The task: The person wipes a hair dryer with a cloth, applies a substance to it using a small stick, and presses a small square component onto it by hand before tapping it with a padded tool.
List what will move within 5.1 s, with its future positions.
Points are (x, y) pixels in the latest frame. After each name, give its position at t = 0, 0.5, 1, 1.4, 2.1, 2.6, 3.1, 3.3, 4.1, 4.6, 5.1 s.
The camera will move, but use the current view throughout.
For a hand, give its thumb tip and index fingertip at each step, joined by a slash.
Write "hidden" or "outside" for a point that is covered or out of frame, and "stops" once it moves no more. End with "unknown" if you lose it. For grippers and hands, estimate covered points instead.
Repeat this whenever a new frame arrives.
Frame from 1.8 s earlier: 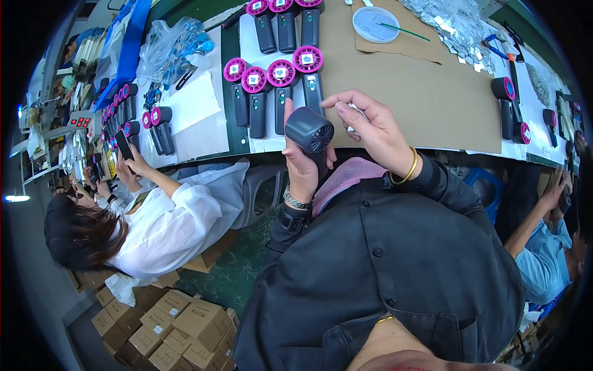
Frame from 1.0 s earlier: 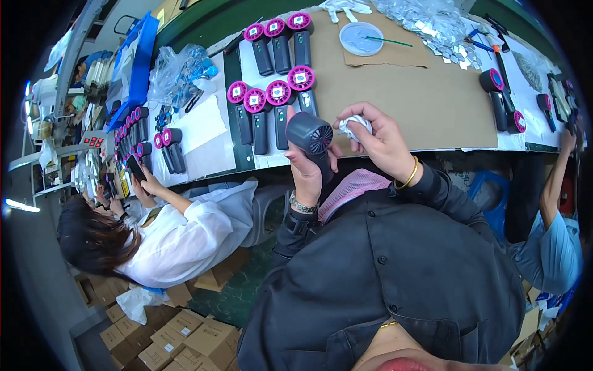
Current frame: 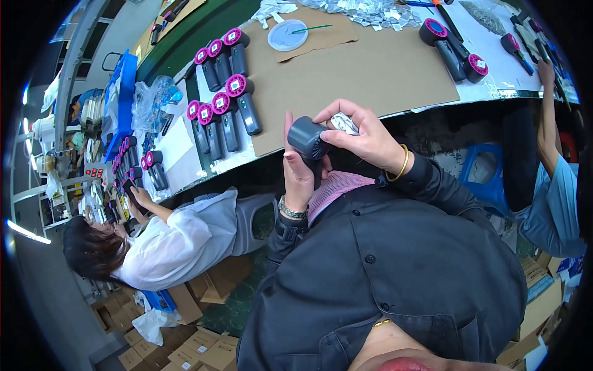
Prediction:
dark gray mini hair dryer with pink ring: (309, 145) (311, 137) (309, 139) (310, 140) (313, 142) (315, 141) (309, 140) (305, 139) (238, 140) (216, 146) (234, 137)
small white cloth: (344, 123) (342, 120) (340, 121) (341, 122) (340, 120) (336, 119) (338, 119) (338, 120) (342, 108) (265, 122) (268, 128)
left hand: (282, 154)/(291, 115) (294, 153)/(287, 112) (290, 154)/(289, 112) (289, 153)/(291, 113) (285, 145)/(308, 120) (283, 142)/(332, 143) (279, 148)/(290, 115) (285, 154)/(279, 115) (214, 153)/(215, 130) (228, 141)/(195, 142) (245, 136)/(213, 132)
right hand: (323, 135)/(317, 122) (325, 133)/(322, 121) (325, 135)/(323, 124) (321, 137)/(323, 126) (320, 132)/(321, 122) (315, 129)/(317, 116) (330, 122)/(322, 111) (321, 128)/(317, 113) (334, 108)/(324, 100) (271, 127)/(261, 120) (267, 127)/(258, 122)

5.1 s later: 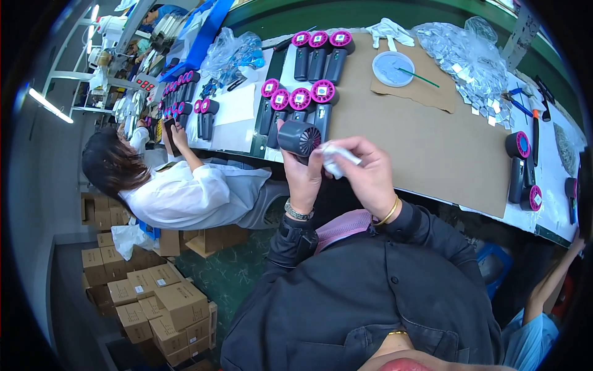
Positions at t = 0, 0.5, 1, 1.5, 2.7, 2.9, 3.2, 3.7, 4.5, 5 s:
dark gray mini hair dryer with pink ring: (299, 142) (368, 126) (375, 129) (395, 108) (399, 121) (395, 127) (401, 125) (404, 131) stops
dark gray mini hair dryer with pink ring: (323, 106) (323, 106) (323, 106) (322, 108) (324, 116) (324, 119) (329, 120) (346, 130) (357, 148) (356, 152)
small white cloth: (336, 158) (417, 148) (404, 153) (401, 158) (413, 167) (403, 199) (409, 196) (432, 168) (361, 150) (405, 159)
left hand: (310, 149)/(281, 124) (320, 122)/(337, 93) (339, 142)/(331, 100) (336, 119)/(302, 97) (326, 135)/(290, 109) (328, 137)/(289, 112) (332, 138)/(294, 112) (346, 147)/(311, 117) (358, 173)/(321, 127) (353, 173)/(320, 134)
right hand: (336, 156)/(330, 147) (418, 144)/(413, 129) (395, 151)/(391, 140) (376, 156)/(387, 142) (393, 163)/(403, 154) (393, 153)/(386, 161) (405, 150)/(396, 151) (422, 157)/(426, 150) (365, 157)/(368, 148) (405, 145)/(408, 132)

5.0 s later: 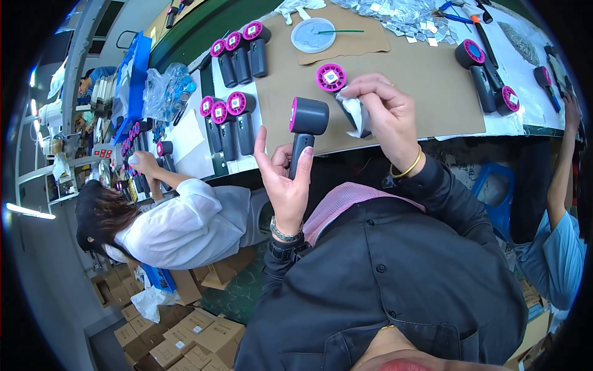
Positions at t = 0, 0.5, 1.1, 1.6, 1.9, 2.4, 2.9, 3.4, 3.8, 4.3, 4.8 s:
dark gray mini hair dryer with pink ring: (306, 130) (307, 130) (309, 134) (311, 137) (302, 126) (302, 112) (302, 112) (302, 112) (302, 110) (260, 133) (251, 137)
small white cloth: (354, 114) (337, 115) (335, 114) (344, 112) (354, 131) (366, 128) (376, 128) (383, 126) (371, 124) (274, 112) (254, 116)
left hand: (310, 151)/(264, 129) (313, 152)/(262, 127) (313, 156)/(265, 130) (312, 158)/(269, 133) (308, 145)/(266, 128) (292, 123)/(250, 115) (259, 136)/(232, 130) (260, 130)/(225, 128) (308, 123)/(263, 106) (260, 154)/(234, 142) (255, 155)/(232, 142)
right hand: (347, 100)/(345, 86) (313, 123)/(320, 100) (313, 123)/(321, 106) (323, 110)/(323, 102) (339, 114)/(332, 104) (355, 112)/(346, 105) (357, 114)/(344, 113) (364, 113)/(354, 104) (349, 115)/(342, 109) (251, 132)/(248, 95) (236, 135)/(234, 94)

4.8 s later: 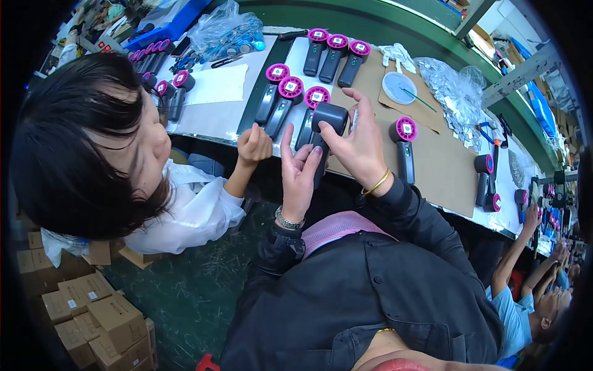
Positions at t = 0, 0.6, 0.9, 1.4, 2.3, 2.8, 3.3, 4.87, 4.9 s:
dark gray mini hair dryer with pink ring: (404, 146) (404, 146) (404, 146) (408, 145) (502, 239) (504, 229) (509, 224) (516, 214) (516, 214)
dark gray mini hair dryer with pink ring: (325, 133) (326, 133) (332, 136) (355, 137) (480, 183) (502, 197) (508, 189) stops
small white cloth: (355, 121) (354, 119) (364, 128) (421, 186) (473, 260) hidden hidden hidden hidden
left hand: (319, 151)/(292, 124) (321, 151)/(292, 124) (323, 156)/(300, 126) (352, 155)/(331, 119) (479, 196)/(482, 163) (502, 207)/(502, 183) (508, 200)/(508, 182) (500, 190)/(501, 181) (500, 190)/(501, 181)
right hand: (325, 124)/(348, 90) (326, 124)/(350, 90) (339, 130)/(356, 100) (402, 158)/(422, 144) (497, 244)/(493, 230) (496, 229)/(500, 230) (497, 232)/(508, 235) (513, 231)/(519, 204) (512, 230)/(519, 204)

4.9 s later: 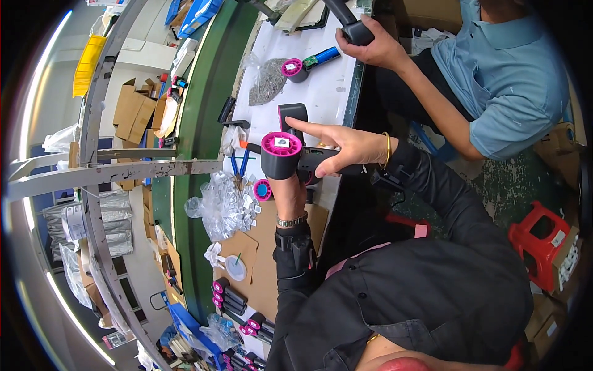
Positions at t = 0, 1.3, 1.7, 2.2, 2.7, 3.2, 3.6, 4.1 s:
dark gray mini hair dryer with pink ring: (295, 158) (326, 166) (312, 181) (299, 205) (301, 218) (302, 220) (307, 214) (304, 224)
dark gray mini hair dryer with pink ring: (294, 122) (262, 186) (271, 200) (261, 218) (253, 230) (256, 238) (257, 241) (271, 242)
small white cloth: hidden (364, 211) (361, 221) hidden hidden hidden (345, 221) (347, 251)
left hand: (289, 151)/(281, 139) (264, 200)/(253, 180) (275, 211)/(261, 194) (266, 230)/(254, 214) (264, 242)/(241, 228) (272, 253)/(225, 243) (264, 256)/(246, 236) (281, 253)/(255, 243)
right hand: (317, 176)/(289, 122) (321, 164)/(320, 178) (315, 199)/(312, 185) (322, 221)/(311, 195) (331, 223)/(317, 206) (335, 223)/(317, 209) (325, 231)/(320, 213) (318, 233)/(313, 234)

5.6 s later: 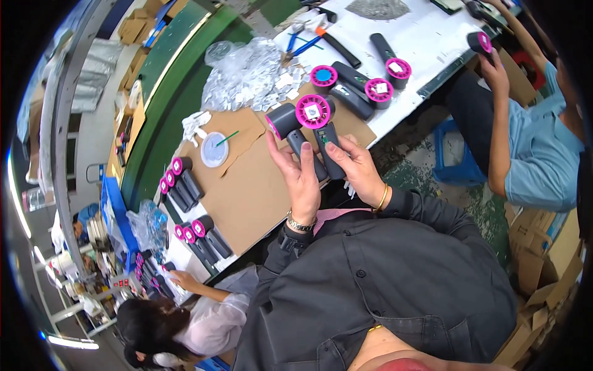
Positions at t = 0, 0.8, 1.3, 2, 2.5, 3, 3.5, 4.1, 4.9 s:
dark gray mini hair dryer with pink ring: (322, 130) (294, 139) (257, 159) (180, 258) (185, 253) stops
dark gray mini hair dryer with pink ring: (292, 134) (267, 154) (235, 179) (177, 272) (180, 264) (183, 264) stops
small white cloth: (350, 188) (334, 193) (319, 182) (307, 179) (301, 183) (294, 185) (292, 190) (288, 190) (244, 220)
left hand: (316, 149)/(269, 133) (300, 161)/(243, 150) (270, 177)/(221, 173) (191, 259)/(172, 278) (199, 257)/(178, 270) (199, 258)/(180, 269) (198, 259)/(181, 271) (200, 260)/(184, 272) (241, 223)/(240, 220)
right hand: (329, 146)/(320, 147) (306, 152)/(302, 155) (297, 159)/(288, 151) (297, 166)/(278, 154) (286, 172)/(279, 167) (282, 180)/(276, 176) (282, 187)/(276, 184) (283, 192)/(276, 190) (245, 222)/(247, 220)

